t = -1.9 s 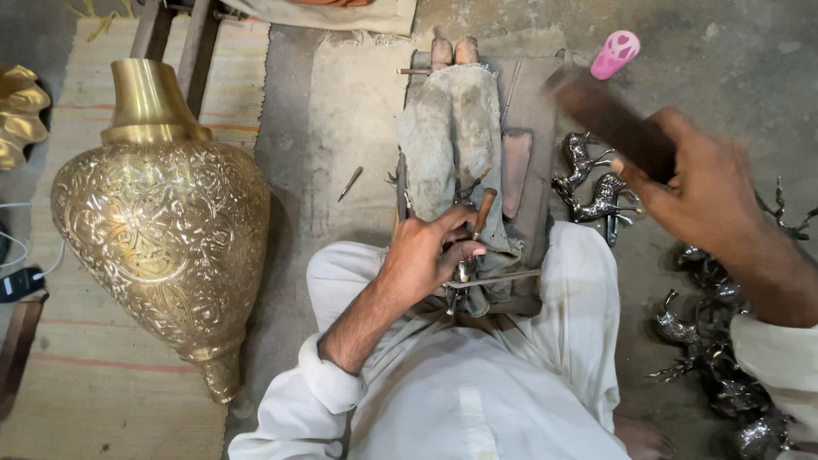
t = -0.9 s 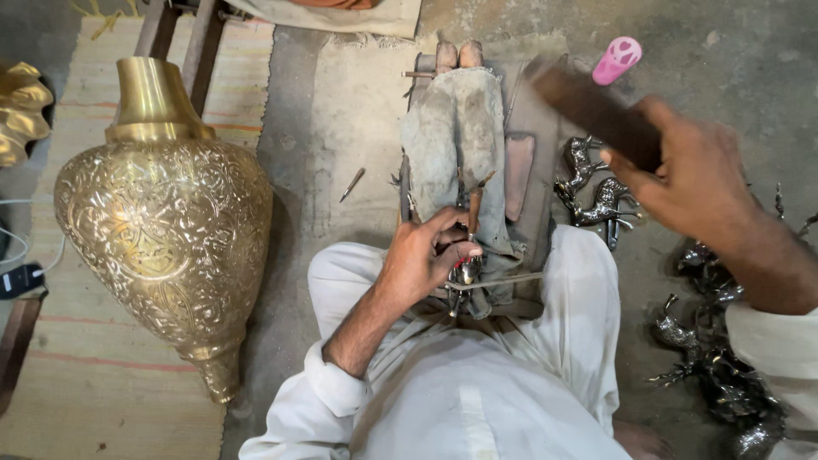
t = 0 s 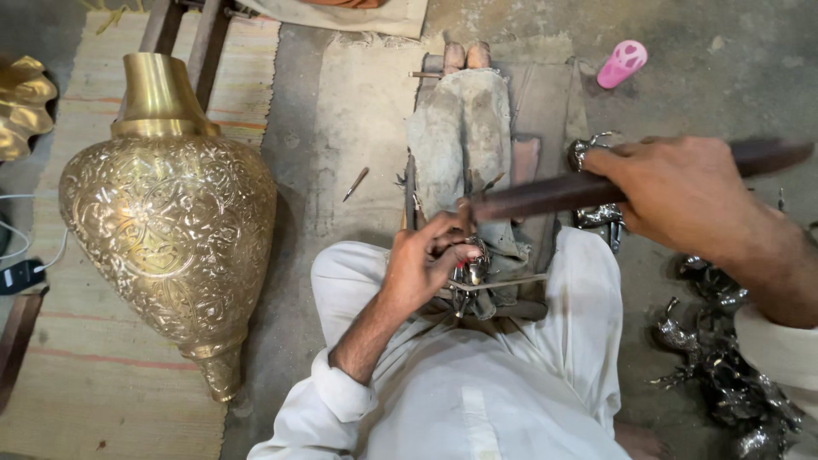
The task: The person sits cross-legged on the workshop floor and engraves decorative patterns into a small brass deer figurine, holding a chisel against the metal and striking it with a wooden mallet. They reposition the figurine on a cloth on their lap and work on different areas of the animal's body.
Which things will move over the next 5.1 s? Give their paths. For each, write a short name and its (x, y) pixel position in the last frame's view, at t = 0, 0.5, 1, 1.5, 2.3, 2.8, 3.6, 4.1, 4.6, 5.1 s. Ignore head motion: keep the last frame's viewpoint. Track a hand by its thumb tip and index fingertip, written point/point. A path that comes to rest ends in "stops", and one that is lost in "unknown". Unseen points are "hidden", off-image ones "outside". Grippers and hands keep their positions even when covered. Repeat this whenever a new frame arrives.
dark wooden mallet stick: (633, 180) (614, 180) (639, 193) (650, 203) (615, 209) (623, 193) (635, 183) (640, 178) (625, 154) (635, 178)
small wooden-handled chisel: (468, 226) (484, 231) (484, 234) (493, 239) (495, 221) (496, 219) (495, 218) (494, 216) (489, 215) (455, 198)
left hand: (475, 249)/(466, 227) (488, 255)/(478, 227) (488, 257)/(476, 232) (493, 260)/(490, 232) (499, 246)/(491, 214) (499, 246)/(491, 215) (492, 246)/(488, 213) (493, 244)/(483, 214) (489, 243)/(480, 211) (469, 224)/(456, 206)
right hand: (624, 198)/(598, 167) (603, 208)/(621, 178) (641, 217)/(627, 172) (653, 217)/(643, 185) (601, 235)/(625, 211) (626, 217)/(622, 171) (631, 204)/(621, 167) (632, 200)/(624, 168) (617, 181)/(626, 152) (636, 203)/(626, 169)

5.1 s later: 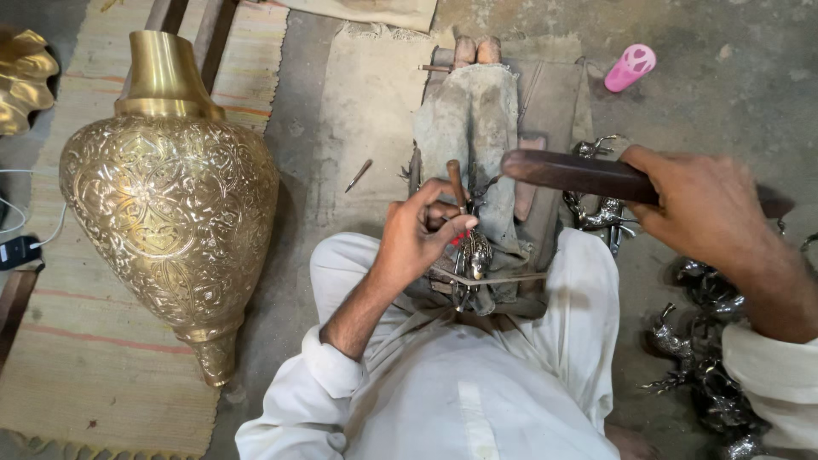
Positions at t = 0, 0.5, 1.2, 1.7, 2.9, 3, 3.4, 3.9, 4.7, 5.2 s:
dark wooden mallet stick: (639, 183) (630, 178) (646, 155) (627, 205) (652, 217) (630, 229) (620, 238) (624, 344) hidden hidden
small wooden-handled chisel: (459, 194) (506, 212) (502, 219) (508, 223) (513, 237) (513, 240) (512, 237) (369, 235) (435, 283) (430, 242)
engraved metal deer figurine: (473, 256) (473, 256) (473, 256) (473, 256) (473, 256) (473, 256) (473, 256) (473, 256) (482, 272) (509, 251)
thin grey cord: (483, 281) (483, 281) (483, 281) (483, 281) (483, 281) (483, 281) (483, 281) (455, 284) (435, 273) (474, 258)
left hand: (472, 220)/(459, 201) (505, 241)/(500, 205) (499, 243)/(494, 215) (504, 247)/(498, 220) (505, 258)/(504, 231) (500, 261)/(499, 236) (499, 259)/(499, 235) (380, 254)/(375, 243) (466, 299)/(451, 279) (444, 249)/(435, 212)
right hand: (639, 207)/(630, 173) (626, 212)/(648, 191) (636, 201)/(661, 178) (636, 230)/(635, 193) (632, 229)/(653, 210) (642, 248)/(645, 215) (638, 265)/(634, 219) (599, 311)/(611, 325) (466, 278)/(476, 233) (504, 250)/(524, 218)

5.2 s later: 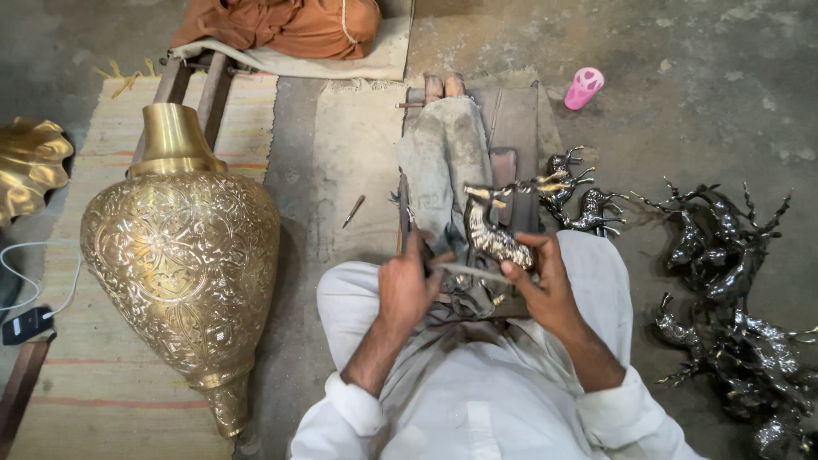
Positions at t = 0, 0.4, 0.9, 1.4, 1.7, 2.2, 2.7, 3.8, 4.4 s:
small wooden-handled chisel: (427, 259) (433, 232) (420, 272) hidden hidden hidden (421, 257) (435, 259) (398, 247)
engraved metal deer figurine: (493, 239) (483, 190) (464, 224) (462, 234) (464, 221) stops
thin grey cord: (470, 271) (462, 240) (461, 287) (465, 299) (466, 284) (468, 276) (464, 261) (462, 249) (467, 260)
cloth-covered wooden work stand: (449, 183) (447, 181) (447, 206) stops
left hand: (441, 265)/(427, 231) (460, 239)/(417, 202) (445, 294)/(415, 254) (447, 300)/(439, 297) (431, 273)/(419, 268) (427, 220)/(421, 248) (446, 258)/(431, 255) (434, 265)/(431, 246) (400, 260)/(403, 243)
right hand: (495, 253)/(509, 222) (477, 173)/(487, 152) (469, 230)/(478, 203) (487, 284)/(500, 232) (496, 289)/(507, 241) (496, 291)/(507, 265) (499, 264)/(508, 255) (486, 239)/(494, 234) (573, 236)/(582, 226)

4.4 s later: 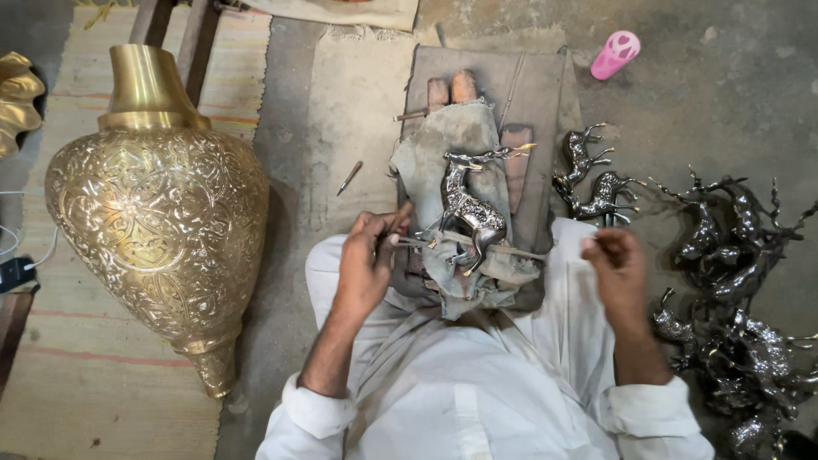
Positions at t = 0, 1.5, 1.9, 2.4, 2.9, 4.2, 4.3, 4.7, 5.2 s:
dark wooden mallet stick: hidden (618, 216) (647, 197) (652, 203) (660, 183) (654, 193) (667, 202) (668, 200) (664, 193)
small wooden-handled chisel: (394, 224) (515, 201) (518, 205) (516, 205) (514, 208) (506, 222) (499, 224) stops
thin grey cord: (467, 243) (493, 249) stops
left hand: (395, 238)/(400, 220) (511, 222)/(518, 181) (510, 222)/(510, 200) (499, 228)/(509, 201) (498, 228)/(505, 206) (479, 235)/(503, 213) (482, 235)/(503, 217) stops
right hand: (582, 226)/(593, 216) (603, 243)/(620, 220) (646, 217)/(651, 185) (656, 221)/(659, 195) (672, 212)/(684, 181) (662, 209)/(663, 182) (676, 216)/(663, 187) (670, 216)/(657, 185) (662, 203)/(650, 174)

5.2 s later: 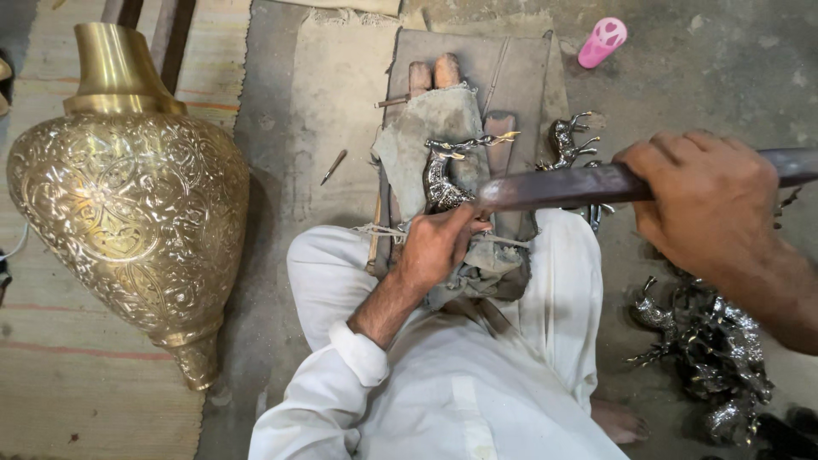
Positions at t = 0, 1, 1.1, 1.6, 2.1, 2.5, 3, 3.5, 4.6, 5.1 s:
dark wooden mallet stick: (645, 180) (625, 183) (641, 190) (647, 187) (640, 173) (634, 170) (627, 151) (629, 150) (601, 195) (640, 199)
small wooden-handled chisel: (478, 213) (479, 221) (469, 221) (467, 219) (467, 215) (457, 219) (454, 210) (454, 216) (472, 191) (491, 203)
left hand: (466, 224)/(481, 210) (463, 231)/(473, 215) (456, 237)/(469, 216) (458, 230)/(469, 214) (464, 227)/(468, 214) (460, 228)/(463, 213) (462, 228)/(459, 203) (468, 231)/(461, 208) (483, 214)/(471, 183) (499, 215)/(490, 196)
right hand: (643, 190)/(632, 161) (635, 192)/(622, 163) (652, 195)/(631, 173) (644, 193)/(624, 170) (633, 192)/(619, 158) (628, 186)/(607, 156) (614, 169)/(595, 139) (616, 160)/(591, 132) (586, 228)/(599, 199) (636, 211)/(630, 177)

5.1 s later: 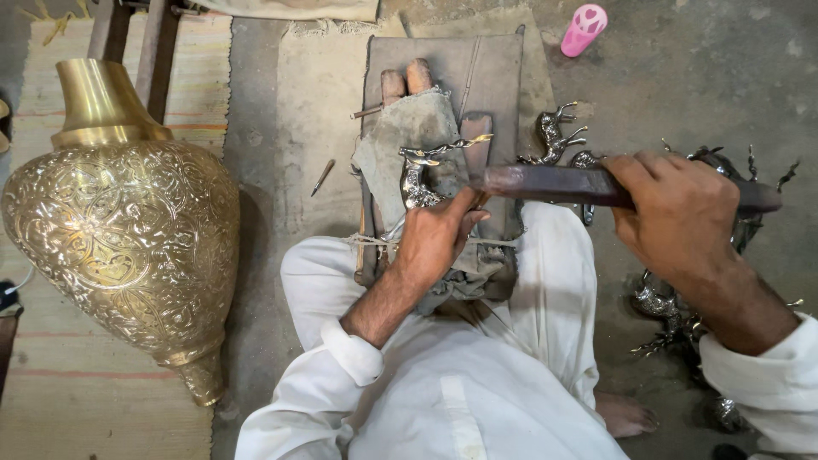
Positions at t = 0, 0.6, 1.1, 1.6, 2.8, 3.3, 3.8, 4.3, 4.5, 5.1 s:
dark wooden mallet stick: (626, 189) (625, 166) (619, 163) (613, 171) (616, 176) (627, 183) (578, 185) (610, 166) (600, 128) (612, 151)
small wooden-handled chisel: (477, 203) (481, 200) (479, 207) (472, 211) (462, 216) (452, 218) (455, 203) (451, 204) (455, 205) (458, 207)
left hand: (485, 215)/(475, 196) (463, 222)/(474, 193) (459, 220)/(473, 195) (449, 226)/(470, 201) (458, 228)/(458, 206) (450, 228)/(452, 206) (450, 220)/(457, 183) (448, 221)/(453, 188) (446, 218)/(457, 190) (448, 223)/(458, 192)
right hand: (623, 201)/(614, 167) (632, 197)/(640, 163) (627, 191)/(637, 165) (618, 193)/(627, 165) (612, 194)/(605, 162) (617, 193)/(599, 166) (575, 207)/(584, 173) (610, 179)/(600, 150) (600, 152)/(613, 117) (603, 165)/(591, 134)

